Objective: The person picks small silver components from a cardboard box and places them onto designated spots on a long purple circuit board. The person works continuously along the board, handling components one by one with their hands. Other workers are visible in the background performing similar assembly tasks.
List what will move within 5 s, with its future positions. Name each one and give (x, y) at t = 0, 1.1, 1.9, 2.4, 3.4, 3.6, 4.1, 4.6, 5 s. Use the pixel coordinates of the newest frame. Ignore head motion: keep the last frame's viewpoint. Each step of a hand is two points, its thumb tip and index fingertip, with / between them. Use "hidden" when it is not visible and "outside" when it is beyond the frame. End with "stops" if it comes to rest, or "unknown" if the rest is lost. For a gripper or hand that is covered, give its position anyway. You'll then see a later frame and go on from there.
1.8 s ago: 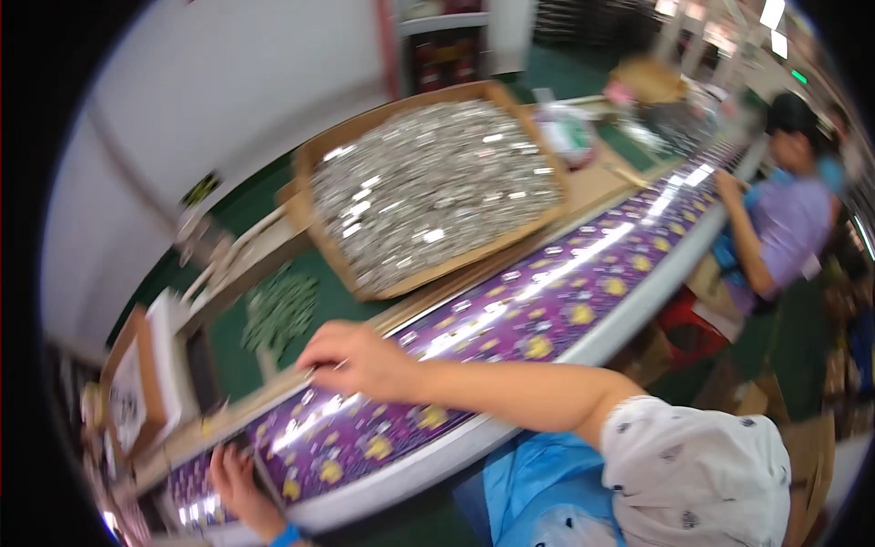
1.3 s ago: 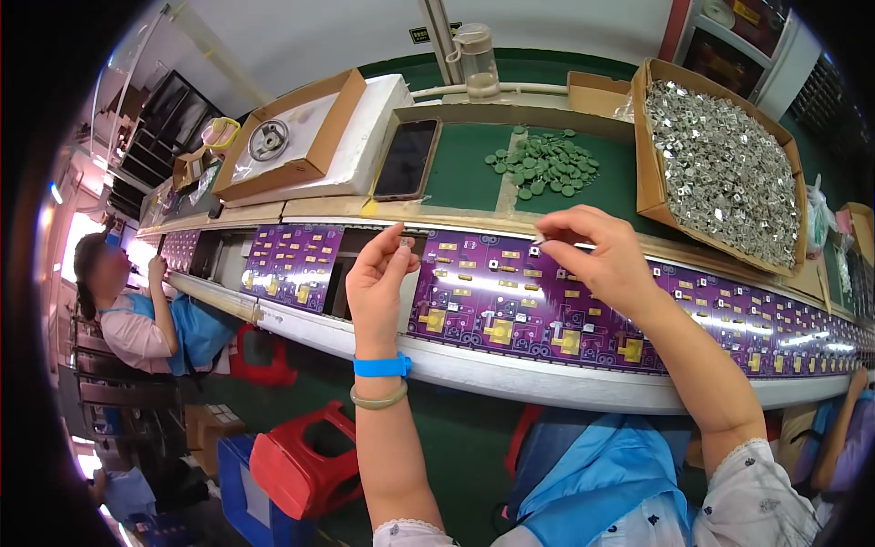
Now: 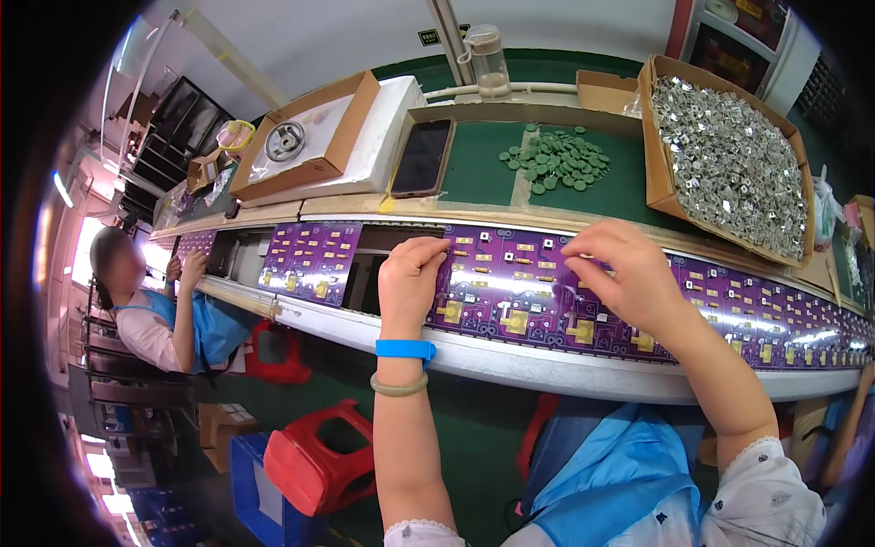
purple circuit board panel: (310, 261) (310, 261) (314, 258) (342, 263) (354, 262) (350, 265) (347, 262) stops
left hand: (441, 254)/(444, 240) (374, 260)/(373, 254) (295, 283)/(285, 281) (327, 292)/(310, 291) (343, 295)/(322, 292) (344, 295)/(324, 292) (334, 296)/(322, 296) (330, 297)/(323, 300) (326, 297)/(320, 302)
right hand: (576, 265)/(574, 253) (683, 370)/(684, 365) (671, 379)/(674, 374) (669, 382)/(673, 378) (667, 390)/(670, 384) (668, 391)/(671, 383) (666, 395)/(669, 386) stops

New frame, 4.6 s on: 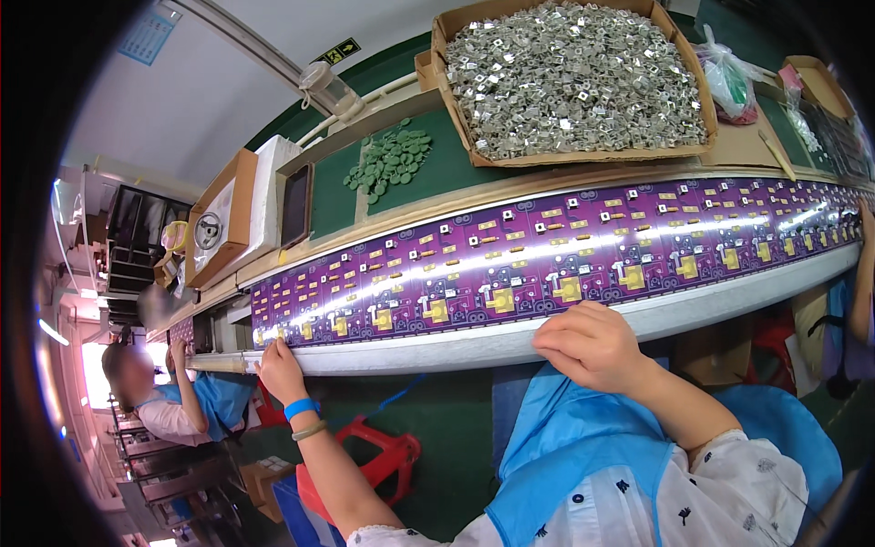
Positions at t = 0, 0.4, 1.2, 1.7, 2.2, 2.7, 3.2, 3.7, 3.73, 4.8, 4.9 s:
small silver component: hidden hidden hidden hidden hidden hidden (595, 67) (330, 237) (326, 244) (325, 265) (322, 265)
small silver component: hidden hidden hidden hidden hidden hidden (547, 99) (281, 304) (278, 307) (296, 287) (300, 286)
left hand: (279, 341)/(279, 344) (278, 341)/(277, 346) (268, 335)/(266, 337) (498, 184)/(498, 169) (587, 107)/(579, 94) (587, 92)/(589, 87) (541, 119)/(539, 112) (282, 310)/(274, 298) (282, 313)/(274, 301) (296, 290)/(293, 281) (300, 290)/(297, 280)
right hand: (545, 352)/(542, 343) (544, 356)/(540, 346) (542, 358)/(542, 352) (569, 344)/(564, 334) (613, 101)/(610, 87) (622, 93)/(611, 83) (600, 74)/(592, 63) (335, 241)/(326, 235) (331, 247)/(323, 241) (325, 270)/(324, 261) (323, 271)/(320, 261)

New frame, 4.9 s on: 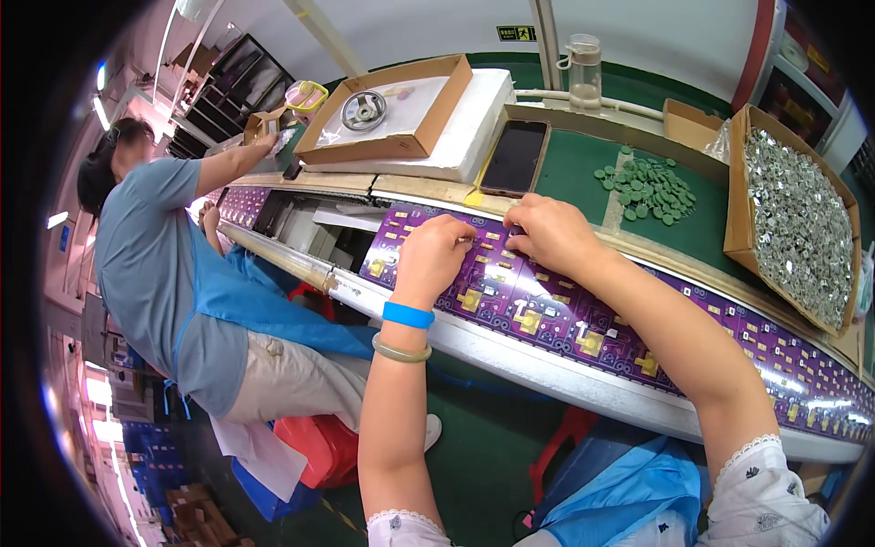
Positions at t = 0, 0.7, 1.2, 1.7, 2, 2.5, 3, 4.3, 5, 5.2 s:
small silver component: (510, 234) (529, 248) hidden hidden hidden hidden hidden hidden hidden hidden
small silver component: hidden hidden hidden hidden (803, 233) (753, 201) (517, 204) (458, 221) hidden hidden
small silver component: hidden hidden hidden hidden hidden (642, 195) (415, 227) (427, 230) hidden hidden
left hand: (468, 243)/(471, 232) (465, 245)/(472, 229) (713, 238)/(717, 222) (781, 254)/(774, 243) (782, 241)/(778, 239) (637, 203)/(637, 189) (411, 233)/(412, 221) (424, 234)/(425, 223) (426, 209)/(428, 197) (569, 207)/(571, 192)
right hand: (514, 242)/(515, 229) (643, 235)/(639, 225) (794, 257)/(796, 235) (791, 247)/(792, 238) (807, 237)/(804, 228) (760, 212)/(753, 197) (521, 210)/(514, 199) (461, 229)/(466, 220) (659, 189)/(659, 180) (794, 211)/(793, 197)

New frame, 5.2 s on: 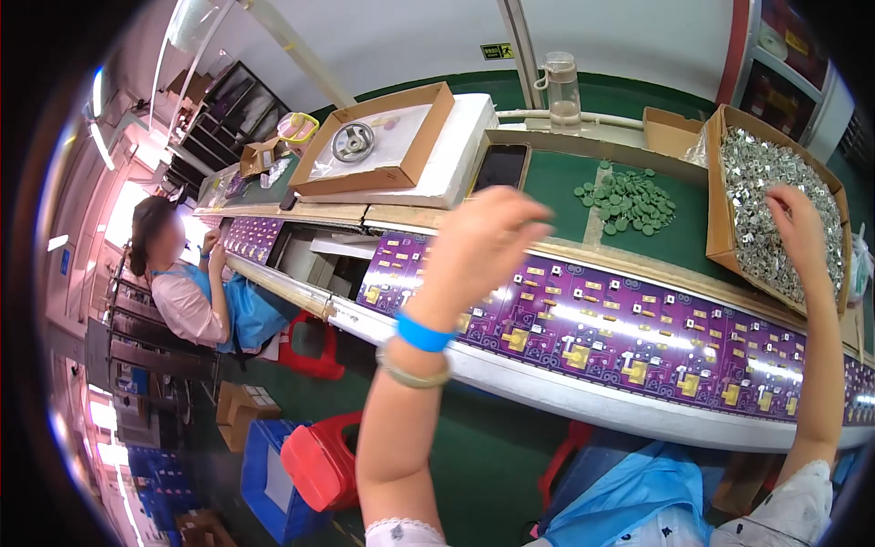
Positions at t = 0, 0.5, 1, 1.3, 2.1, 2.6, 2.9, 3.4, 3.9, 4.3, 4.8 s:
small silver component: hidden hidden (786, 228) (798, 209) (494, 233) (509, 227) (507, 227) (501, 227) (437, 225) (406, 238) (406, 238)
small silver component: hidden hidden hidden hidden (363, 248) (386, 248) (385, 247) (387, 249) (395, 244) stops
left hand: (542, 230)/(543, 216) (758, 248)/(759, 243) (759, 238)/(757, 233) (771, 212)/(767, 206) (359, 256)/(359, 242) (379, 253)/(382, 242) (378, 253)/(381, 244) (380, 255)/(383, 244) (343, 267)/(345, 269) (342, 285)/(350, 289) (344, 288)/(351, 294)
right hand: (776, 207)/(774, 193) (788, 241)/(788, 232) (791, 236)/(791, 225) (799, 216)/(798, 205) (499, 237)/(492, 227) (520, 234)/(516, 222) (518, 234)/(515, 225) (507, 231)/(504, 223) (442, 231)/(438, 220) (413, 241)/(409, 235) (405, 234)/(404, 224)

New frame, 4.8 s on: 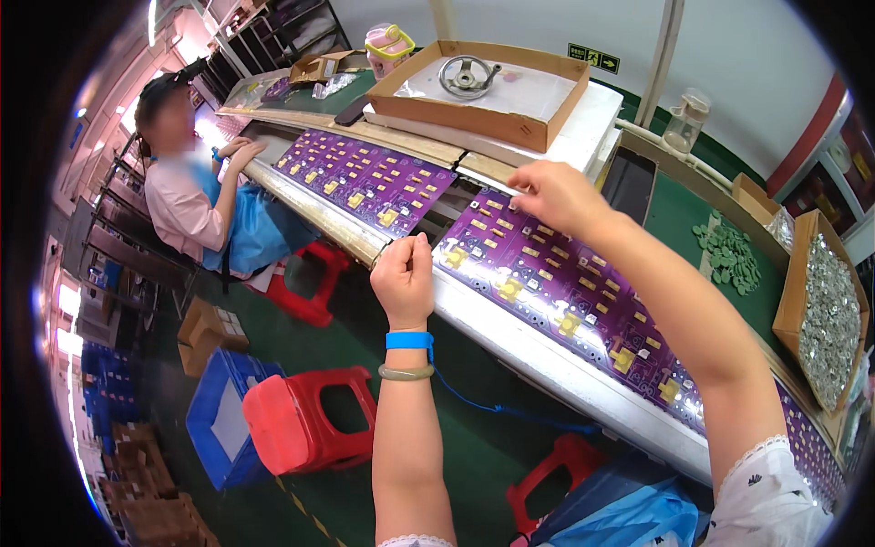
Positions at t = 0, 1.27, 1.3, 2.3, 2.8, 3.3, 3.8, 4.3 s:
green disc component: hidden hidden hidden hidden (780, 466) (797, 479) (791, 480) (790, 481)
left hand: (419, 237)/(421, 246) (702, 276)/(703, 269) (697, 275)/(697, 270) (752, 392)/(762, 369) (767, 513)/(774, 510) (785, 522)/(790, 517) stops
right hand: (516, 200)/(515, 188) (717, 286)/(712, 281) (712, 279)/(707, 278) (776, 376)/(779, 363) (798, 484)/(801, 474) (811, 485)/(814, 479) stops

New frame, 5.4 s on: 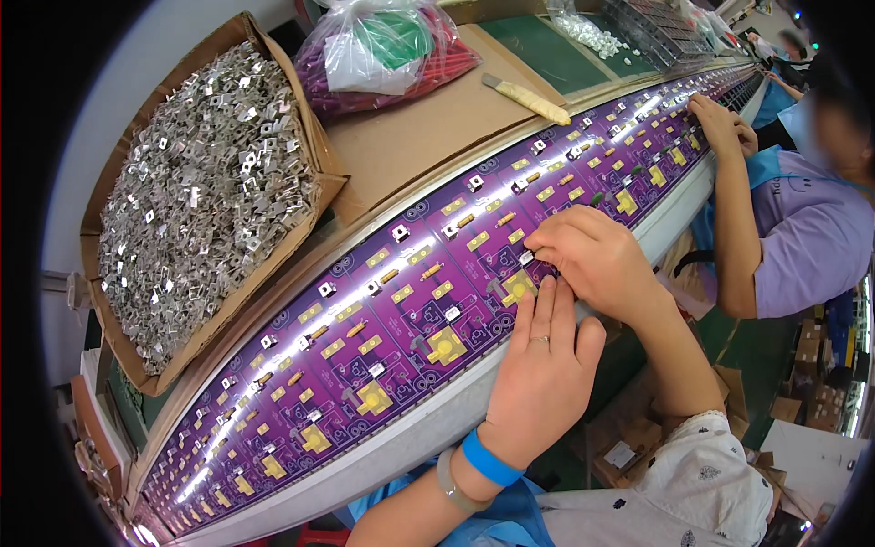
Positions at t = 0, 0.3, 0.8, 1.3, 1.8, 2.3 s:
green disc component: hidden (588, 349) (569, 302) (481, 297) (475, 298) (471, 299)
left hand: (582, 341)/(578, 330) (580, 362)/(579, 339) (553, 375)/(548, 343) (541, 380)/(523, 337) stops
right hand: (549, 253)/(538, 239) (573, 287)/(571, 261) (564, 312)/(556, 292) (499, 301)/(481, 281) (505, 309)/(481, 287) (495, 309)/(475, 288)

